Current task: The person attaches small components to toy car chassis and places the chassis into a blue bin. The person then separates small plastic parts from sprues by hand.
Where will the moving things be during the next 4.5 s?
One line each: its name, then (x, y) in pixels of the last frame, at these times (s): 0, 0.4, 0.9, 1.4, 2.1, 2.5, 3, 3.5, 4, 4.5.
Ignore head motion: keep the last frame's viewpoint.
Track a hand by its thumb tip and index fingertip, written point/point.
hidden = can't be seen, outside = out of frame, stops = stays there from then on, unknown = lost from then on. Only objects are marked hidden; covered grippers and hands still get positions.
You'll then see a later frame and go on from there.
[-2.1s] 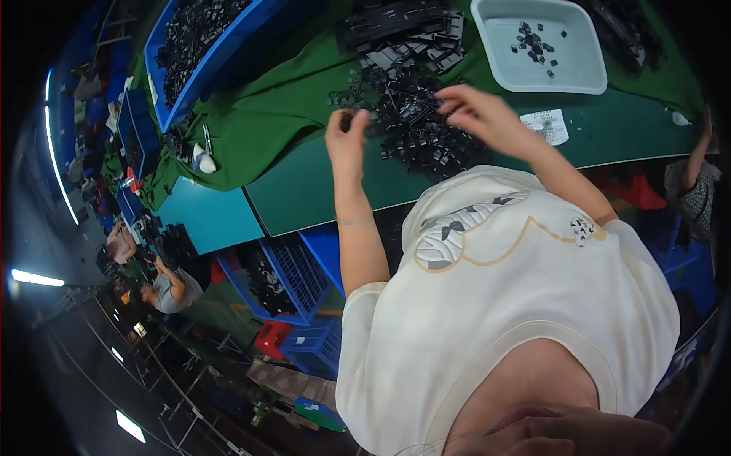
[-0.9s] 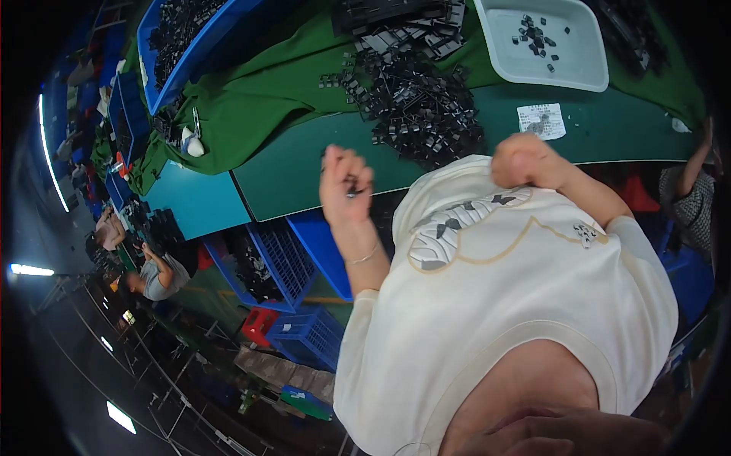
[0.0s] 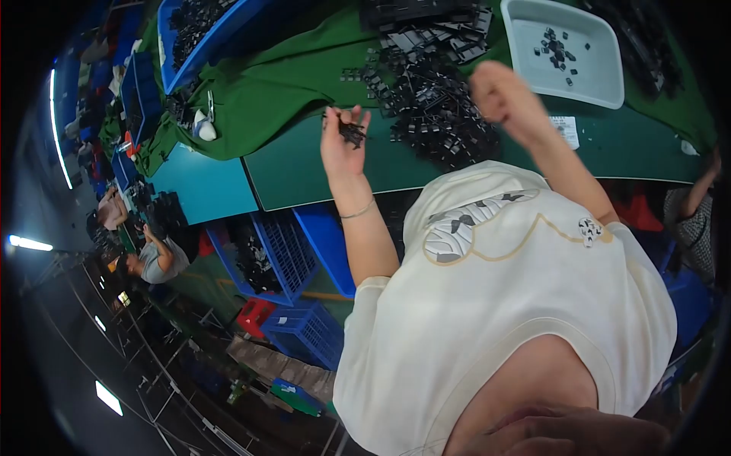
bunch of black plastic sprues: (348, 130) (361, 81) (402, 98) (396, 106) (387, 86) (398, 102) (411, 110) (385, 125) (396, 192) (335, 82)
left hand: (325, 110)/(334, 113) (371, 81)/(361, 85) (411, 95)/(396, 90) (399, 95)/(404, 101) (404, 74)/(403, 81) (359, 84)/(367, 95) (418, 98)/(422, 109) (385, 116)/(389, 121) (395, 189)/(401, 183) (344, 78)/(338, 77)
right hand: (487, 70)/(492, 90) (556, 59)/(556, 45) (424, 109)/(419, 101) (424, 113)/(425, 107) (410, 88)/(414, 101) (451, 156)/(454, 150) (434, 129)/(435, 135) (451, 113)/(453, 133) (544, 118)/(551, 136) (573, 55)/(574, 46)

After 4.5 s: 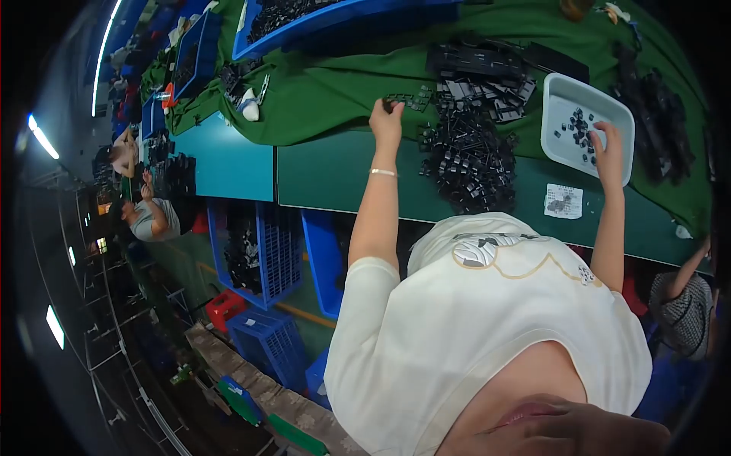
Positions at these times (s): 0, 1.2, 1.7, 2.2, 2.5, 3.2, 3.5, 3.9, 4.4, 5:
bunch of black plastic sprues: (389, 106) (441, 164) (483, 188) (423, 151) (404, 148) (402, 135) (468, 177) (434, 180) (476, 204) (454, 170)
left hand: (398, 105)/(394, 103) (459, 171)/(454, 174) (491, 174)/(493, 186) (421, 127)/(429, 133) (371, 122)/(376, 133) (413, 132)/(405, 129) (479, 181)/(474, 176) (455, 187)/(452, 183) (478, 178)/(479, 182) (461, 151)/(461, 157)
right hand: (593, 133)/(596, 126) (548, 191)/(548, 207) (497, 193)/(494, 194) (482, 161)/(474, 160) (476, 214)/(477, 212) (532, 163)/(532, 145) (487, 195)/(484, 182) (535, 200)/(531, 214) (492, 205)/(493, 203) (467, 176)/(465, 181)

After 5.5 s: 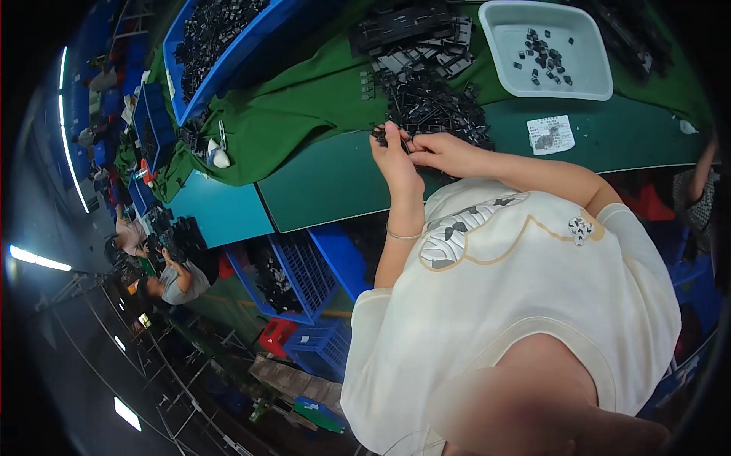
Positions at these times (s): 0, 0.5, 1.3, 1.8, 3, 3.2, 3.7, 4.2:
bunch of black plastic sprues: (392, 139) (352, 89) (430, 148) (446, 178) (397, 159) (410, 159) (388, 139) (374, 130)
left hand: (386, 124)/(393, 129) (359, 85)/(349, 88) (444, 156)/(433, 142) (459, 173)/(457, 172) (416, 155)/(414, 162) (429, 157)/(427, 161) (387, 126)/(395, 131) (336, 116)/(343, 123)
right hand: (410, 155)/(418, 158) (488, 82)/(485, 74) (445, 143)/(447, 136) (460, 173)/(464, 179) (452, 133)/(452, 148) (440, 141)/(447, 158) (446, 132)/(443, 140) (441, 177)/(440, 174)

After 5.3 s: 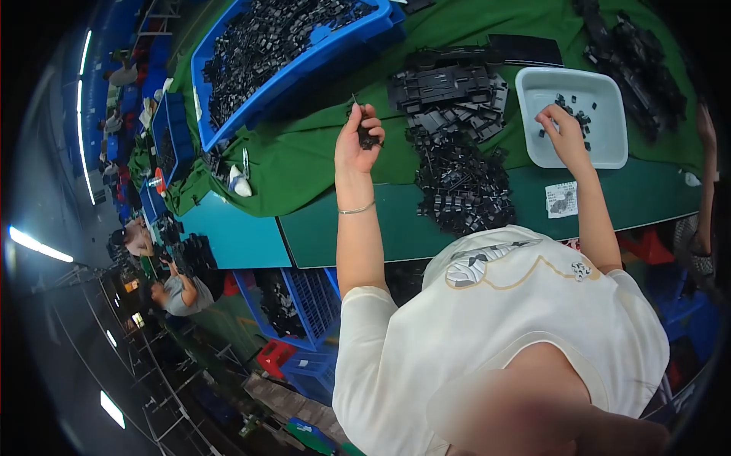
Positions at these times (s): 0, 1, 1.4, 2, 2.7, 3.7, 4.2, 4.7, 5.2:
blue tray of black plastic parts: (280, 55) (264, 58) (291, 213) (291, 222) (311, 232) stops
bunch of black plastic sprues: (364, 129) (255, 159) (328, 308) (264, 303) hidden hidden hidden hidden hidden
black plastic sprue with small parts: hidden hidden hidden hidden (482, 176) (413, 217) (404, 213) (453, 243) (483, 242)
left hand: (351, 107)/(362, 109) (234, 145)/(241, 149) (306, 305)/(316, 302) (269, 287)/(272, 293) (359, 154)/(361, 148) (418, 206)/(427, 211) (408, 200)/(418, 204) (439, 227)/(440, 254) (486, 246)/(480, 269)
right hand: (542, 118)/(545, 118) outside (322, 162)/(314, 145) (391, 157)/(384, 155) (486, 191)/(480, 180) (479, 242)/(483, 245) (470, 262)/(474, 258) (522, 217)/(535, 242) (491, 242)/(499, 255)

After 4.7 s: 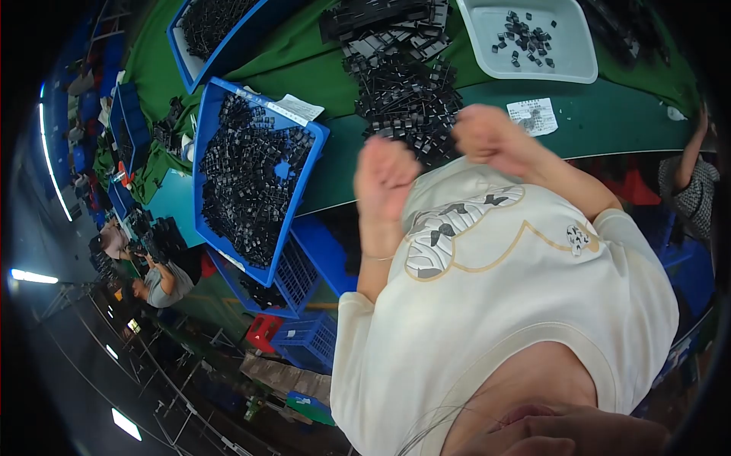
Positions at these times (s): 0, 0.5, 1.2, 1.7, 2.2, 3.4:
black plastic sprue with small parts: (391, 154) (429, 150) hidden hidden hidden hidden
black plastic sprue with small parts: hidden hidden (431, 54) (454, 136) (448, 133) (383, 176)
left hand: (372, 136)/(377, 167) (433, 153)/(431, 183) (446, 70)/(437, 63) (455, 153)/(449, 156) (448, 132)/(437, 137) (364, 180)/(369, 188)
right hand: (468, 108)/(492, 139) (438, 147)/(452, 164) (529, 55)/(527, 46) (466, 160)/(467, 160) (470, 130)/(466, 150) (486, 184)/(491, 195)

